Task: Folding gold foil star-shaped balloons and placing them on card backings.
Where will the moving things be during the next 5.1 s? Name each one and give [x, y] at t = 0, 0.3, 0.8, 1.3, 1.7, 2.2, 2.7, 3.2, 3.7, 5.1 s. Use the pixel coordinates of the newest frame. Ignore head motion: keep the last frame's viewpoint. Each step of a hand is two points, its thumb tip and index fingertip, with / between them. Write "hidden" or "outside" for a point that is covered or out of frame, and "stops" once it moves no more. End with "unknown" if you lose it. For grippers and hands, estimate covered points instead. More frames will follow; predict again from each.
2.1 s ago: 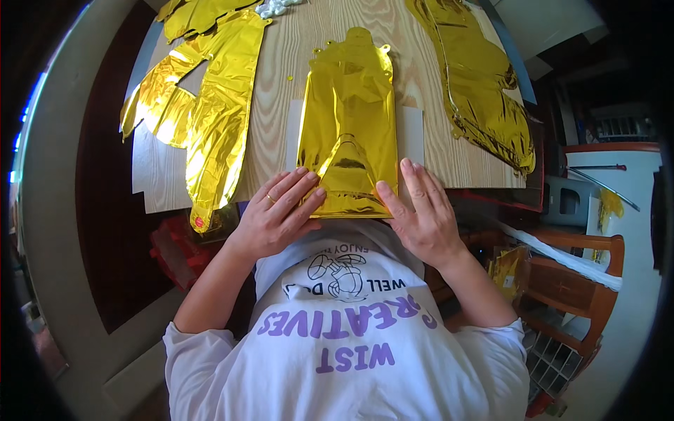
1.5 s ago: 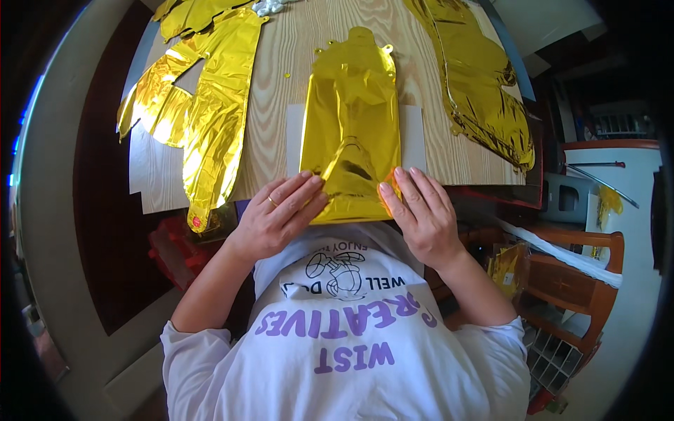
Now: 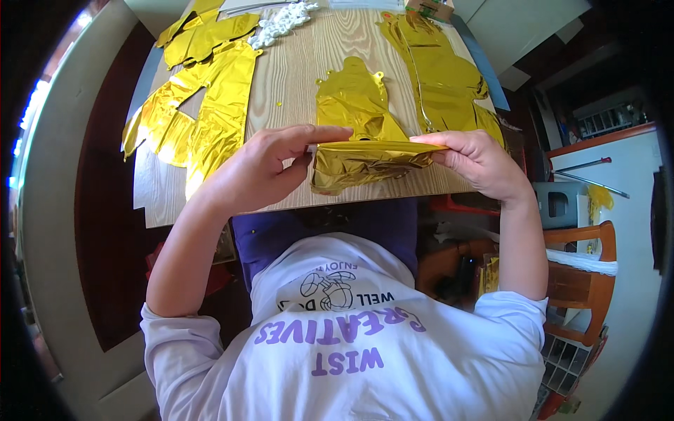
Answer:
gold foil balloon: [363, 142] [369, 129] [375, 133] [355, 150] [355, 149] [350, 154] [350, 152] [349, 145] [353, 142] [367, 24]
white card backing: hidden hidden hidden [400, 145] [400, 145] [294, 135] [396, 133] [398, 131] [402, 136] [296, 1]
left hand: [294, 162]/[339, 134] [308, 144]/[346, 118] [310, 147]/[350, 125] [292, 179]/[328, 152] [321, 197]/[327, 156] [321, 210]/[329, 174] [326, 216]/[328, 184] [329, 212]/[332, 178] [326, 210]/[334, 179] [296, 56]/[322, 31]
right hand: [437, 157]/[414, 140] [442, 144]/[429, 115] [420, 165]/[405, 140] [381, 212]/[370, 205] [381, 214]/[371, 216] [390, 203]/[392, 162] [392, 200]/[387, 168] [392, 202]/[387, 170] [394, 205]/[390, 174] [443, 74]/[436, 56]

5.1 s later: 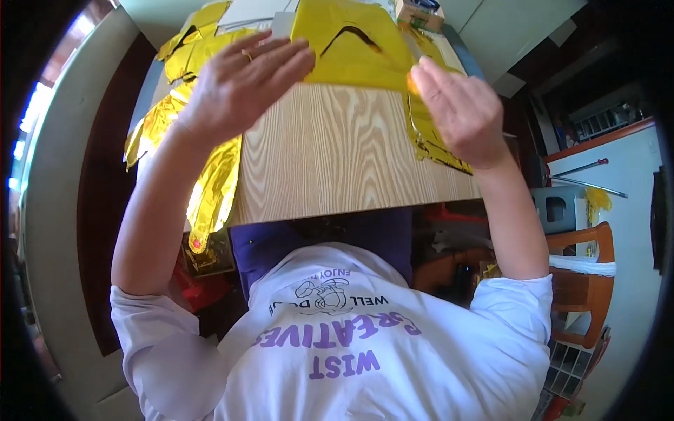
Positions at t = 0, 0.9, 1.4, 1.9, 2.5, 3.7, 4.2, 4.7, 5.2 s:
gold foil balloon: [353, 44] [338, 135] [341, 136] [342, 126] [332, 124] [335, 132] [332, 127] [335, 132] [328, 127]
white card backing: [284, 25] [392, 130] stops
left hand: [287, 77]/[310, 53] [304, 206]/[317, 177] [319, 150]/[325, 111] [357, 180]/[337, 133] [367, 196]/[346, 145] [326, 158]/[327, 139] [363, 190]/[379, 179] [323, 81]/[330, 54] [355, 195]/[333, 144]
right hand: [427, 89]/[420, 72] [330, 241]/[320, 198] [335, 235]/[318, 198] [340, 235]/[332, 202] [358, 134]/[360, 101] [315, 241]/[309, 200] [315, 242]/[308, 205] [317, 243]/[305, 204] [377, 125]/[377, 115]

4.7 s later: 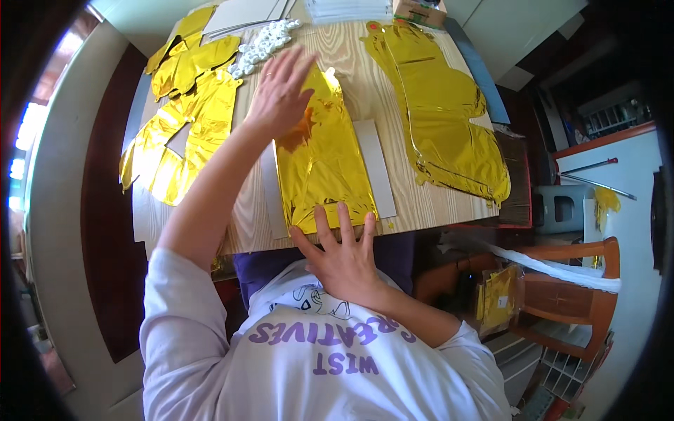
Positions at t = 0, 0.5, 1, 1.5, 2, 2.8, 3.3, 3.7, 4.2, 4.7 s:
gold foil balloon: [324, 153] [316, 150] [323, 168] [317, 163] [325, 166] [340, 154] [329, 151] [335, 173] [328, 227] [331, 249]
white card backing: [376, 168] [376, 168] [369, 201] [417, 142] [384, 198] [395, 158] [380, 154] [394, 207] [388, 257] [392, 288]
left hand: [311, 94]/[318, 64] [346, 223]/[322, 168] [320, 244]/[328, 197] [316, 238]/[321, 192] [346, 251]/[325, 180] [319, 222]/[305, 170] [333, 233]/[322, 182] [342, 263]/[329, 205] [277, 266]/[262, 242] [293, 270]/[275, 216]
right hand: [310, 266]/[295, 230] [370, 144]/[372, 131] [376, 163]/[378, 159] [468, 120]/[466, 120] [399, 158]/[407, 130] [349, 210]/[371, 166] [342, 213]/[361, 167] [398, 245]/[416, 234] [376, 284]/[371, 267] [384, 256]/[379, 230]

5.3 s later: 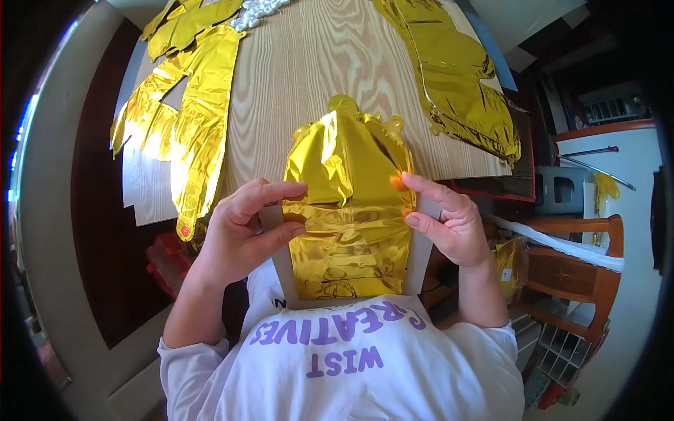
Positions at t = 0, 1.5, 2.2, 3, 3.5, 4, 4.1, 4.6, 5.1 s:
gold foil balloon: [348, 208] [354, 162] stops
white card backing: [420, 250] [412, 173] [413, 164] [413, 164] [413, 164] [413, 164] [413, 164] [414, 168] [410, 163]
left hand: [297, 229]/[302, 191] [347, 166]/[330, 112] [347, 166]/[328, 110] [352, 166]/[329, 108] unknown
right hand: [409, 222]/[408, 174] [392, 123]/[400, 103] [397, 116]/[395, 99] [393, 111]/[390, 111] [403, 98]/[401, 89] [394, 161]/[406, 116] [417, 159]/[430, 135] [419, 197]/[413, 206] [417, 187]/[414, 197]

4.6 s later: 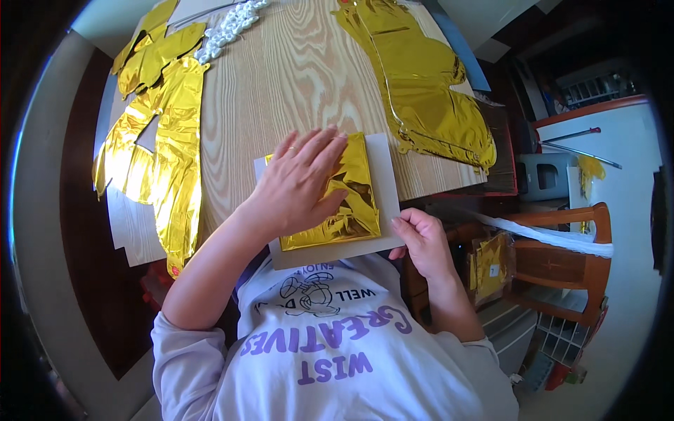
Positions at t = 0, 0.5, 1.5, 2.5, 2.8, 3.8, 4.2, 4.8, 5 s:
gold foil balloon: [329, 194] [327, 189] [319, 194] [322, 202] [321, 196] [314, 209] [319, 193] stops
white card backing: [385, 189] [382, 184] [373, 188] [378, 184] [381, 178] [385, 180] [374, 175] stops
left hand: [337, 192]/[338, 136] [337, 180]/[336, 131] [333, 138]/[331, 133] [313, 165]/[306, 142] [340, 151]/[325, 136] [330, 130]/[334, 143] [311, 139]/[286, 132] [344, 171]/[347, 136] [341, 169]/[343, 134]
right hand: [393, 218]/[388, 226] [390, 208]/[388, 217] [385, 217]/[380, 224] [377, 221]/[374, 214] [383, 217]/[376, 210] [391, 215]/[384, 206] [378, 206]/[371, 200] [375, 207]/[370, 205] [376, 209]/[373, 211]

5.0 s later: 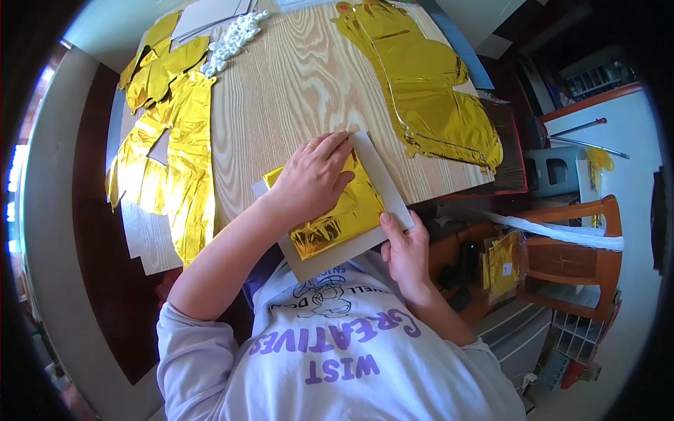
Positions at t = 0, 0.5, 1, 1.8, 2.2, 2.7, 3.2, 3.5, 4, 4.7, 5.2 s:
gold foil balloon: [329, 202] [323, 194] [325, 189] [322, 191] [316, 194] [317, 191] [329, 189] [328, 186] [328, 188] [324, 185] [316, 158]
white card backing: [381, 181] [379, 173] [378, 173] [327, 247] [328, 249] [336, 245] [392, 200] [392, 200] [414, 179] [312, 124] [291, 102]
left hand: [349, 175]/[350, 140] [353, 188]/[348, 138] [354, 195]/[344, 134] [317, 203]/[301, 140] [321, 218]/[298, 154] [349, 212]/[308, 150] [341, 216]/[298, 156] [337, 214]/[296, 157] [339, 207]/[306, 153] [335, 208]/[303, 153] [266, 143]/[255, 105]
right hand: [385, 212]/[383, 214] [383, 210]/[381, 206] [404, 203]/[419, 192] [331, 205]/[339, 142] [318, 198]/[321, 138] [321, 201]/[318, 144] [346, 148]/[341, 112] [405, 185]/[417, 192] [474, 195]/[467, 200] [378, 160]/[393, 157] [336, 134]/[324, 106]

